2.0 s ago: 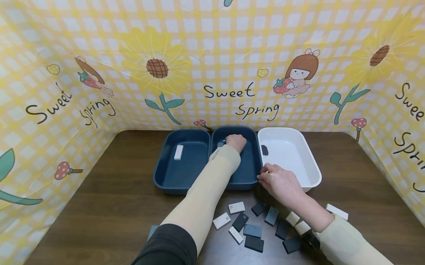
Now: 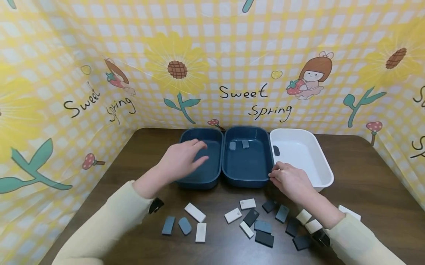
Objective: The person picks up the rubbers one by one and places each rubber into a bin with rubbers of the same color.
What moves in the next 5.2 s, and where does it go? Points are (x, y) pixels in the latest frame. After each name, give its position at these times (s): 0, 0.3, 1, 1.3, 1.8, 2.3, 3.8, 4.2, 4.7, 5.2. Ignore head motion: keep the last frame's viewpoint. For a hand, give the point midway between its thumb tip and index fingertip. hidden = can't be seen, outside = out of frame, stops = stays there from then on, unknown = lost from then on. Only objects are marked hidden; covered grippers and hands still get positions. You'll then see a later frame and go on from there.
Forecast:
long white rubber: (195, 213) (195, 213) (195, 213) (200, 214) (200, 213) (200, 212) (187, 169) (195, 154) (203, 146) (204, 149)
left hand: (201, 154) (193, 181) (188, 209) (193, 213) (194, 211) (195, 209) (185, 170) (193, 154) (200, 145) (199, 148)
right hand: (262, 178) (262, 178) (262, 178) (262, 178) (262, 178) (262, 177) (222, 179) (212, 184) stops

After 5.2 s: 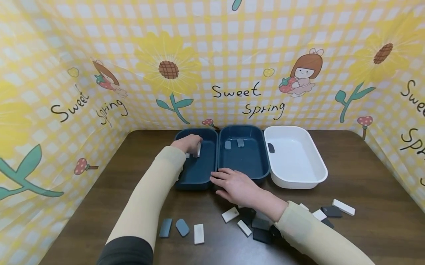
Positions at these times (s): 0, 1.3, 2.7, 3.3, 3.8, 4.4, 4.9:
rectangular blue-grey rubber: (165, 227) (165, 227) (165, 227) (165, 227) (166, 227) (169, 220) (197, 191)
left hand: (194, 149) (190, 143) (152, 207) (160, 227) (161, 228) (164, 220) (193, 190)
right hand: (206, 186) (206, 186) (256, 176) stops

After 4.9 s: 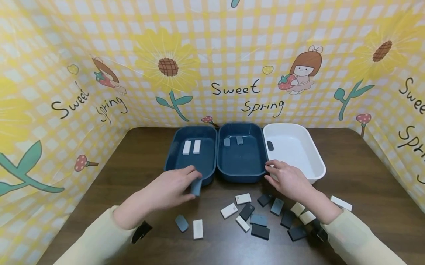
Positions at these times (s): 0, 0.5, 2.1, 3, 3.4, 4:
rectangular blue-grey rubber: (197, 187) (232, 160) hidden hidden hidden (252, 143)
left hand: (192, 187) (227, 161) unknown

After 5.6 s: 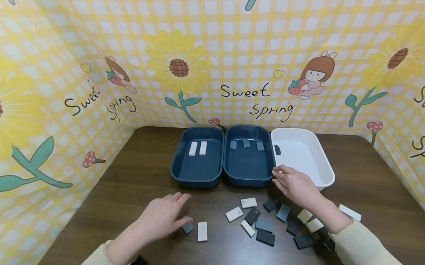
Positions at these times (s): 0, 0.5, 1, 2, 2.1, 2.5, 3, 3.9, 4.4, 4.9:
rounded blue-grey rubber: (187, 227) (187, 224) (189, 225) (190, 203) (194, 195) (218, 165) (237, 152) (233, 161) stops
left hand: (185, 206) (181, 223) (182, 224) (186, 200) (190, 193) (212, 165) (232, 152) (228, 159) stops

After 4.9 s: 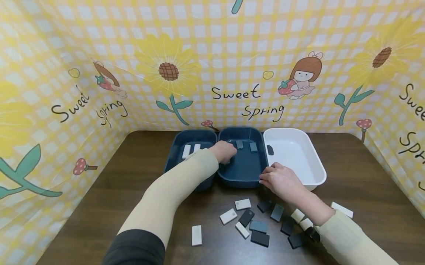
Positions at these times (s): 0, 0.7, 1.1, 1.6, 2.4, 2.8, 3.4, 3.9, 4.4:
white rubber: (197, 235) (197, 235) (197, 235) (197, 235) (197, 235) (197, 235) (197, 234) (193, 214) (185, 175)
left hand: (222, 158) (219, 147) (206, 153) (191, 193) (194, 231) (194, 233) (190, 233) (188, 213) (179, 176)
right hand: (252, 180) (252, 180) (252, 180) (252, 181) (251, 181) (252, 180) (252, 180) (251, 180) (230, 177)

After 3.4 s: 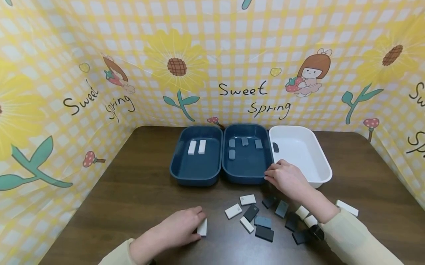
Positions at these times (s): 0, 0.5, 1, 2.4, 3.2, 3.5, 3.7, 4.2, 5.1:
white rubber: (203, 227) (200, 208) (191, 170) (213, 141) (215, 145) stops
left hand: (196, 227) (194, 207) (186, 171) (206, 142) (207, 145) (205, 144) (203, 139) (208, 145) (228, 208)
right hand: (257, 177) (256, 176) (236, 173) (213, 176) (213, 177) (213, 177) (214, 177) (243, 174) (257, 176)

